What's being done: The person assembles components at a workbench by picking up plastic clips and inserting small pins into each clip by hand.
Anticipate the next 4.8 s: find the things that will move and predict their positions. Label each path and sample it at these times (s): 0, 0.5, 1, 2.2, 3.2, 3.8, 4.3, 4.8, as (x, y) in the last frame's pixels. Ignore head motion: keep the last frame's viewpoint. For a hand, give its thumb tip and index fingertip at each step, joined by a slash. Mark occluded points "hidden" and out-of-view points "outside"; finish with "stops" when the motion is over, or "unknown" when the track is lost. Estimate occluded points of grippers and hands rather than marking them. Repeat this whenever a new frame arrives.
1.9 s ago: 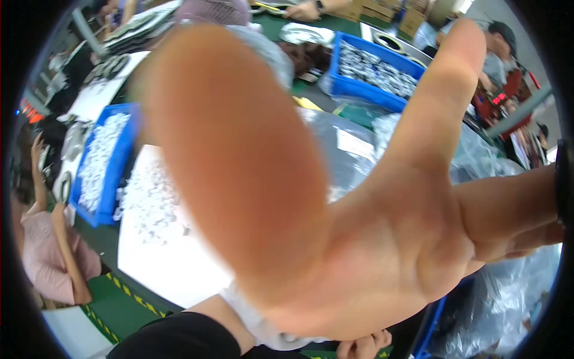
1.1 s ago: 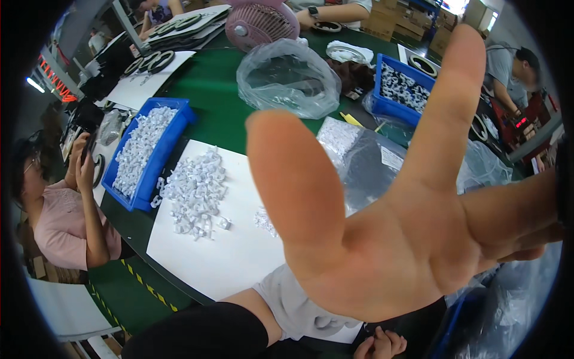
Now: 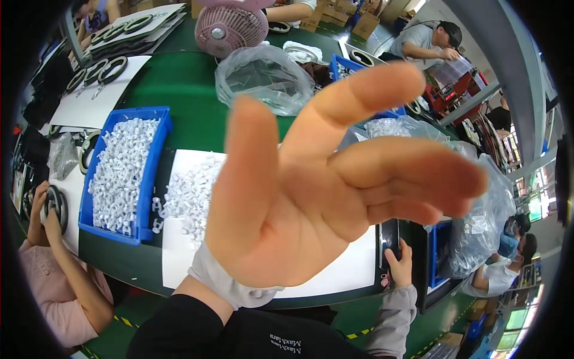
black smartphone: (389, 241) (390, 275) (354, 353) hidden hidden hidden hidden hidden
white plastic clip: hidden hidden hidden hidden (299, 340) (302, 352) outside outside
small dark gray pin: hidden hidden hidden hidden hidden (339, 340) outside outside
right hand: (388, 253)/(399, 242) (381, 281)/(403, 268) outside/(359, 354) outside/(329, 353) (335, 327)/(335, 327) (337, 340)/(336, 340) outside outside

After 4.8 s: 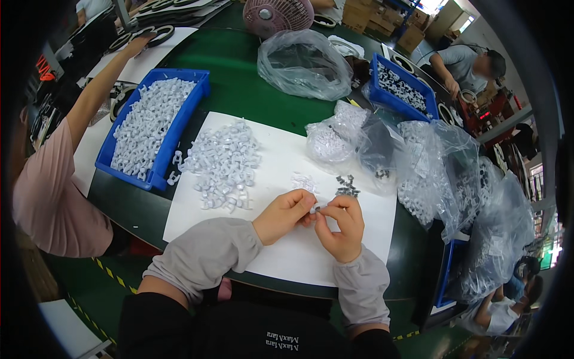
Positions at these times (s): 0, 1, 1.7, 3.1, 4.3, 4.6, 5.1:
white plastic clip: (315, 208) (286, 203) (267, 197) (315, 253) hidden hidden hidden
left hand: (310, 197)/(316, 205) (288, 214)/(294, 203) (269, 205)/(264, 194) (313, 264)/(310, 252) (216, 212)/(220, 200) (216, 232)/(214, 219) (305, 286)/(306, 279)
right hand: (322, 215)/(325, 210) (323, 221)/(325, 213) (307, 223)/(311, 218) (320, 260)/(325, 252) (326, 298)/(327, 294) (350, 290)/(351, 284) (319, 292)/(319, 290)

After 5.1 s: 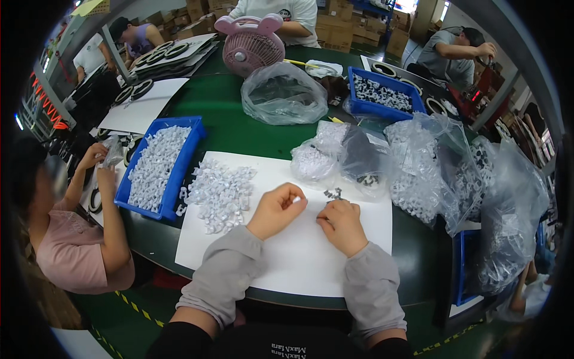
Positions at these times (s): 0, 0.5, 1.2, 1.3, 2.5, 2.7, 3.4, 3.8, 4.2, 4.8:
white plastic clip: (297, 200) (322, 214) (318, 220) (318, 220) (317, 216) (314, 212) (231, 175) (258, 181) (308, 214) (307, 218)
small dark gray pin: hidden (326, 209) (321, 214) (321, 214) (316, 217) (313, 215) (278, 194) (257, 181) hidden hidden
left hand: (302, 203)/(303, 197) (317, 219)/(319, 215) (316, 215)/(321, 220) (316, 215)/(321, 220) (307, 213)/(312, 214) (306, 213)/(308, 214) (240, 174)/(238, 173) (249, 181)/(257, 177) (302, 218)/(309, 218) (302, 226)/(306, 217)
right hand: (322, 222)/(321, 219) (326, 217)/(327, 210) (323, 218)/(326, 213) (323, 218)/(326, 213) (318, 226)/(322, 219) (317, 228)/(319, 217) (274, 215)/(274, 208) (286, 221)/(287, 221) (313, 222)/(317, 216) (312, 225)/(316, 221)

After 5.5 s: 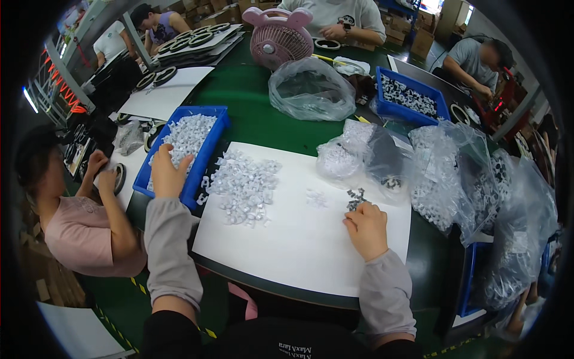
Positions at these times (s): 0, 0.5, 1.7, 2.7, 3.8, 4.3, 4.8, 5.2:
white plastic clip: hidden hidden hidden hidden (340, 218) (340, 217) (342, 212) (334, 204)
small dark gray pin: hidden hidden hidden (348, 202) (345, 218) (340, 221) (331, 209) (323, 199)
left hand: (190, 156)/(174, 149) (351, 223)/(349, 216) (341, 211)/(343, 226) (261, 173)/(267, 168) (337, 220)/(342, 211) (332, 212)/(339, 214) (332, 216)/(337, 214) (327, 213)/(329, 204)
right hand: (348, 221)/(349, 218) (355, 215)/(356, 215) (347, 219)/(348, 217) (350, 209)/(351, 205) (347, 225)/(350, 219) (345, 228)/(345, 222) (340, 233)/(343, 217) (339, 231)/(333, 210)

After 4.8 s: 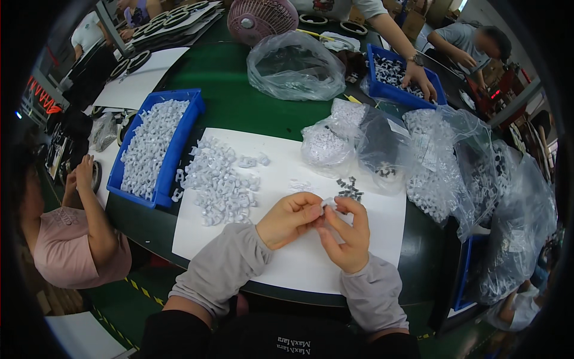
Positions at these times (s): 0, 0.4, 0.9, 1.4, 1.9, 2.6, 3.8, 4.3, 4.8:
white plastic clip: (328, 204) (319, 195) (294, 175) (317, 203) (324, 209) (320, 204) hidden hidden hidden
white plastic clip: hidden hidden hidden hidden hidden hidden (303, 181) (327, 205) (321, 199)
small dark gray pin: (315, 201) (306, 190) (294, 176) (318, 204) (323, 213) (319, 203) hidden hidden hidden
small dark gray pin: hidden hidden hidden hidden hidden hidden (344, 194) (328, 206) hidden
left hand: (317, 208)/(322, 205) (311, 206)/(313, 194) (283, 174)/(294, 176) (312, 206)/(316, 200) (318, 218)/(320, 209) (315, 215)/(315, 202) (295, 168)/(298, 172) (317, 197)/(324, 200) (309, 197)/(315, 195)
right hand: (326, 227)/(329, 210) (325, 225)/(317, 202) (317, 202)/(317, 200) (326, 215)/(331, 210) (327, 219)/(333, 214) (326, 222)/(326, 209) (344, 202)/(347, 197) (331, 212)/(335, 207) (325, 224)/(321, 205)

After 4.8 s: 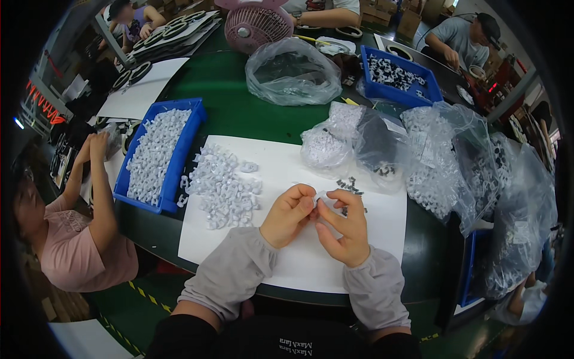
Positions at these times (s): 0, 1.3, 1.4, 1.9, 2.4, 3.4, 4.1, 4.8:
white plastic clip: (320, 199) (307, 188) (313, 190) (317, 189) (317, 194) (312, 206) hidden hidden
left hand: (308, 197)/(315, 196) (299, 186)/(305, 184) (303, 188)/(309, 187) (309, 190)/(314, 189) (315, 203)/(314, 192) (307, 214)/(304, 198) (261, 169)/(256, 161) (321, 201)/(319, 198)
right hand: (325, 223)/(319, 205) (330, 201)/(328, 198) (331, 202)/(328, 198) (323, 210)/(323, 203) (327, 211)/(328, 203) (326, 215)/(338, 197) (361, 192)/(363, 191) (343, 193)/(343, 190)

